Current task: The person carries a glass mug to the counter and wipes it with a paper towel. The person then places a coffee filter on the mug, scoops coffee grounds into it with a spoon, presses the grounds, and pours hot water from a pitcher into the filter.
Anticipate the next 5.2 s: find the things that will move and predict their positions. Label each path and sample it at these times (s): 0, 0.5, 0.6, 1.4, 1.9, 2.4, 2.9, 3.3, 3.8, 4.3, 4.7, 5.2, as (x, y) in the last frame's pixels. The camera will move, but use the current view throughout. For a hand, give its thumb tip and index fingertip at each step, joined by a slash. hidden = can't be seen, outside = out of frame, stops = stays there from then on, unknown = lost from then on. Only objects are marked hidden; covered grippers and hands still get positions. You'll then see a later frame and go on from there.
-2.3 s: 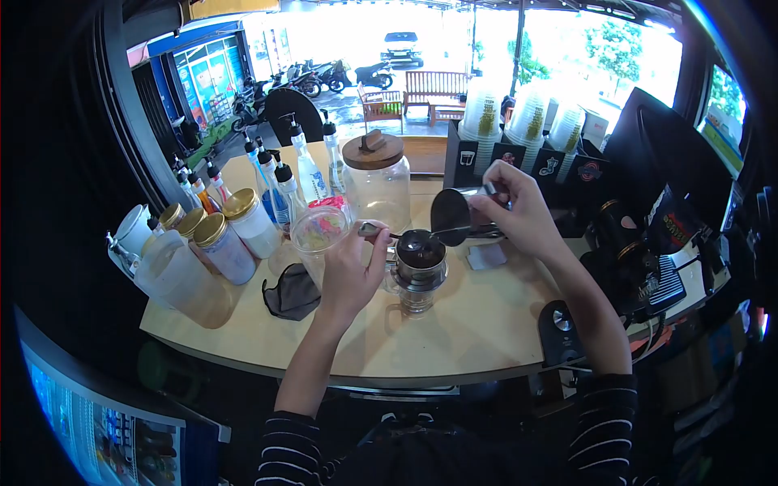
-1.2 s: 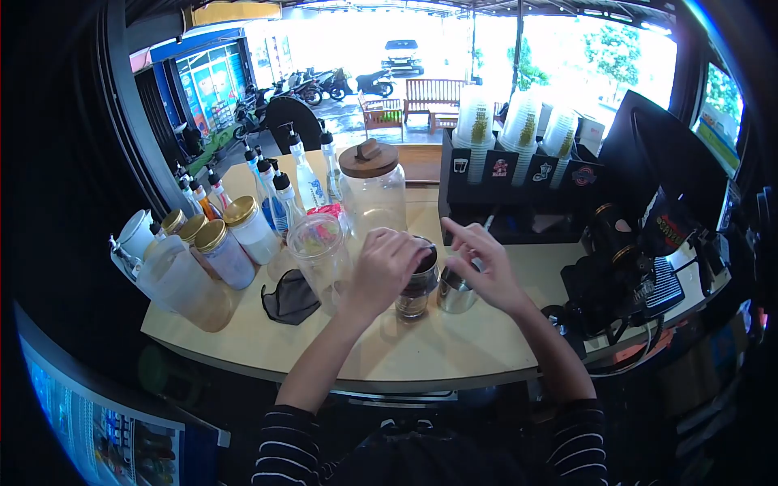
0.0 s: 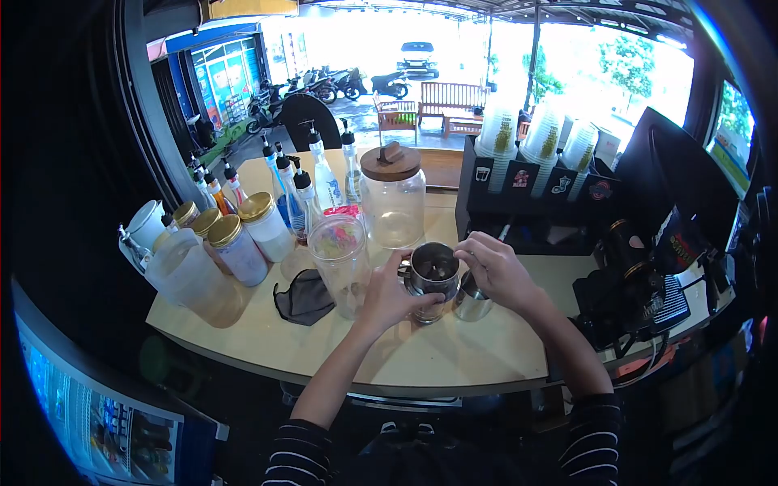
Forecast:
metal spoon: (450, 260) (442, 263) (440, 270) (453, 265) (461, 257) (463, 256) (456, 253) (458, 250) (464, 243) (447, 250) (456, 243) (499, 226)
metal coffee filter: (433, 269) (433, 269) (432, 269) (436, 256) (440, 255) (437, 257) (436, 255) (438, 254) (440, 256) (438, 261) (438, 254) (430, 247)
left hand: (442, 299)/(413, 254) (442, 299)/(413, 255) (442, 298)/(413, 254) (450, 281)/(424, 232) (447, 284)/(433, 230) (435, 288)/(432, 231) (435, 286)/(427, 229) (439, 283)/(427, 232) (435, 285)/(433, 231) (436, 290)/(435, 233) (435, 285)/(428, 230) (439, 270)/(406, 219)
right hand: (457, 259)/(458, 256) (449, 267)/(455, 261) (449, 273)/(453, 265) (462, 267)/(461, 258) (469, 259)/(464, 257) (477, 254)/(467, 256) (463, 251)/(459, 251) (464, 236)/(458, 237) (464, 243)/(460, 243) (452, 250)/(449, 252) (460, 234)/(456, 241) (519, 210)/(509, 217)

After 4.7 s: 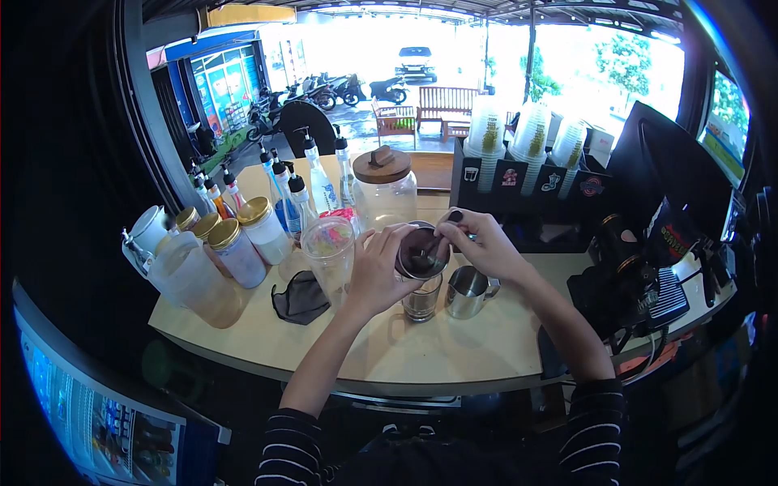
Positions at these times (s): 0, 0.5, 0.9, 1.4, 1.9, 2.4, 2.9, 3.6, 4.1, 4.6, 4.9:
stainless steel pitcher: (466, 293) (466, 293) (466, 293) (466, 293) (466, 293) (472, 285) (480, 223) (412, 194) (402, 196) (420, 193) (431, 194)
metal spoon: (438, 238) (477, 220) (490, 220) (492, 266) (494, 281) (483, 283) (469, 285) stops
left hand: (422, 281)/(413, 228) (425, 266)/(393, 218) (426, 262)/(392, 218) (427, 268)/(396, 223) (425, 277)/(403, 234) (426, 278)/(402, 237) (427, 276)/(403, 238) (428, 273)/(405, 235) stops
right hand: (442, 229)/(440, 237) (499, 205)/(491, 212) (516, 208)/(508, 214) (505, 259)/(495, 263) (497, 286)/(487, 281) (490, 288)/(488, 296) (506, 218)/(514, 226) (438, 190)/(457, 182) (434, 196)/(450, 185) (450, 194)/(469, 185) (456, 194)/(474, 185)

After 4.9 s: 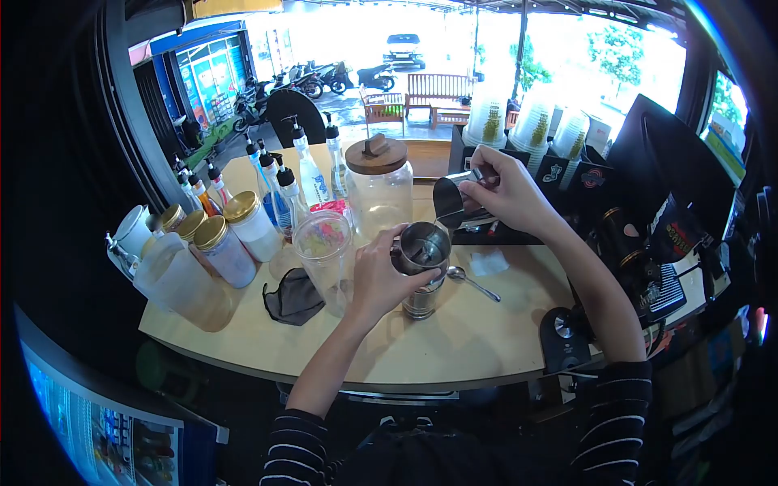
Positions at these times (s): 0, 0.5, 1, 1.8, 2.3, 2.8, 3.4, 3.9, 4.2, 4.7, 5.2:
stainless steel pitcher: (461, 200) (445, 207) (464, 209) (466, 206) (483, 244) (473, 294) (468, 294) (468, 295) (473, 302) stops
left hand: (433, 273)/(405, 227) (436, 265)/(410, 218) (431, 267)/(408, 218) (432, 272)/(406, 225) (427, 267)/(393, 219) (430, 266)/(390, 222) (435, 277)/(395, 236) (435, 283)/(399, 231) (402, 291)/(361, 237) (357, 297)/(317, 259) (338, 301)/(308, 257)
right hand: (463, 188)/(481, 178) (449, 193)/(465, 181) (469, 196)/(488, 185) (470, 192)/(488, 183) (502, 226)/(515, 231) (497, 277)/(507, 281) (496, 284)/(504, 289) (496, 283)/(498, 286) (506, 268)/(507, 266) (361, 249)/(354, 235) (335, 279)/(333, 276)

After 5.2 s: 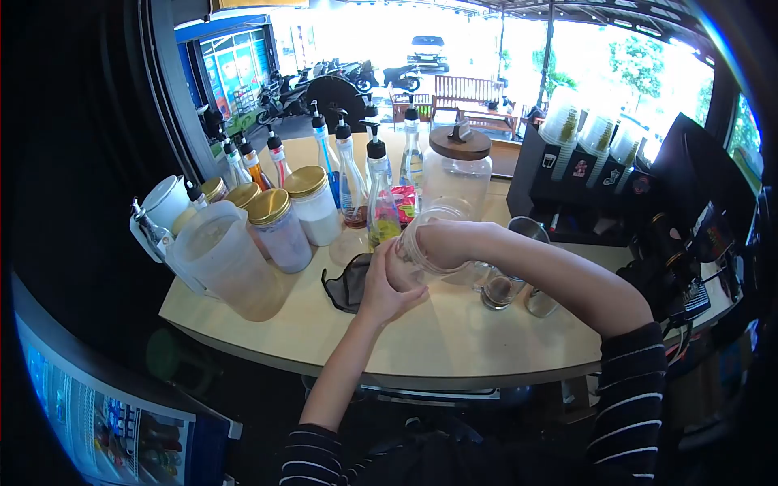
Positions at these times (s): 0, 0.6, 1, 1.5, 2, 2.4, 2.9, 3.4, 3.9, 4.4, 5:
clear plastic coffee jar: (419, 249) (425, 254) (425, 253) (425, 253) (431, 242) (425, 228) stops
white plastic scoop: hidden hidden hidden (428, 256) (447, 220) (526, 205) (553, 237) (547, 228) (540, 227) (551, 235) (538, 249)
left hand: (424, 289)/(394, 239) (423, 292)/(397, 241) (424, 292)/(394, 240) (424, 290)/(395, 240) (439, 289)/(402, 244) (454, 272)/(413, 239) (450, 266)/(411, 236) stops
right hand: (429, 263)/(423, 260) (424, 278)/(410, 267) (435, 266)/(422, 263) (453, 251)/(438, 250) (499, 221)/(485, 214) (572, 213)/(563, 203) (590, 246)/(583, 232) (583, 241)/(577, 226) (575, 240)/(569, 224) (587, 250)/(581, 234) (577, 269)/(571, 250)

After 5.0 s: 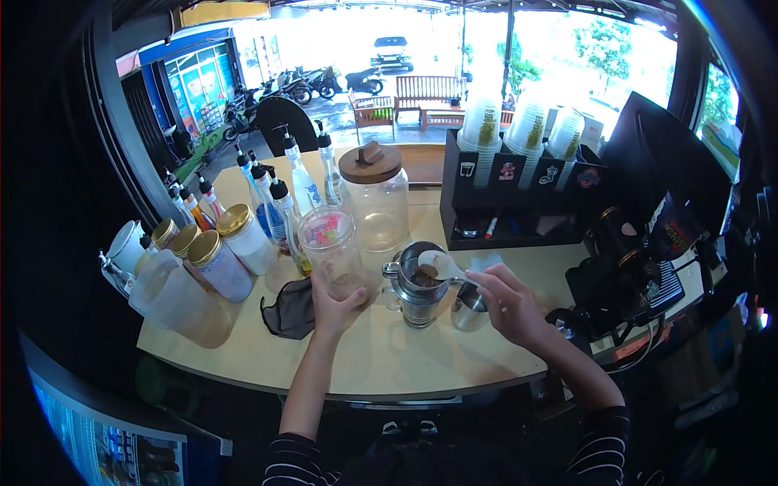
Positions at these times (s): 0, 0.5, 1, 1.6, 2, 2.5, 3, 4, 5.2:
stainless steel pitcher: (469, 309) (469, 309) (469, 309) (469, 309) (473, 304) (472, 306) (482, 298) (451, 237) (458, 238)
white plastic scoop: (449, 269) (408, 232) (333, 238) (351, 280) stops
left hand: (365, 289)/(328, 261) (365, 292)/(323, 266) (367, 294)/(332, 265) (359, 289)/(316, 266) (427, 295)/(381, 241) (428, 298)/(388, 244) (426, 302)/(400, 268) (432, 304)/(405, 265) (431, 303)/(407, 261)
right hand: (481, 292)/(469, 273) (444, 247)/(430, 232) (353, 226)/(338, 227) (497, 275)/(492, 272) (502, 290)/(496, 299) (498, 295)/(496, 302) (505, 279)/(508, 284) (454, 215)/(473, 212) (459, 215)/(480, 211)

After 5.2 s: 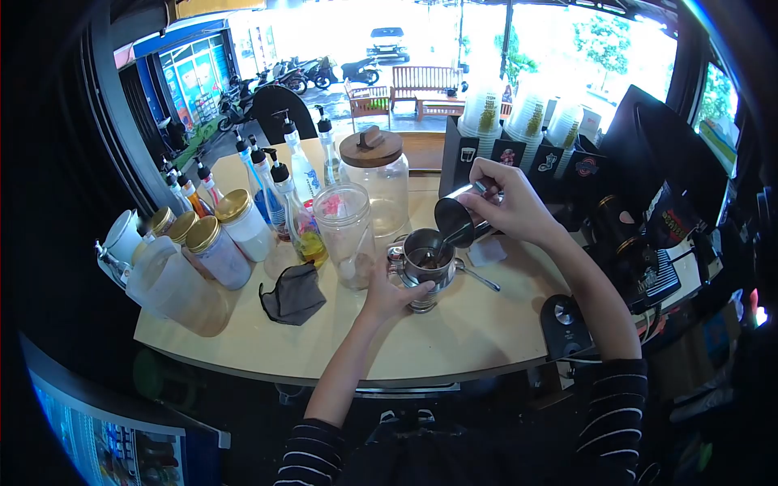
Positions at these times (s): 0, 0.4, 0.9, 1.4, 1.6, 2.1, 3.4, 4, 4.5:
stainless steel pitcher: (464, 216) (461, 210) (487, 238) (472, 296) stops
metal spoon: (478, 276) (478, 276) (478, 276) (478, 276) (478, 276) (494, 263) (441, 237) (441, 235) (438, 241)
right hand: (463, 196)/(484, 192) (462, 191)/(480, 186) (502, 207)/(515, 216) (493, 274)/(498, 282) (492, 272)/(494, 276) (505, 261)/(505, 260) (446, 246)/(442, 243) (444, 238)/(443, 236) (441, 236)/(438, 236)

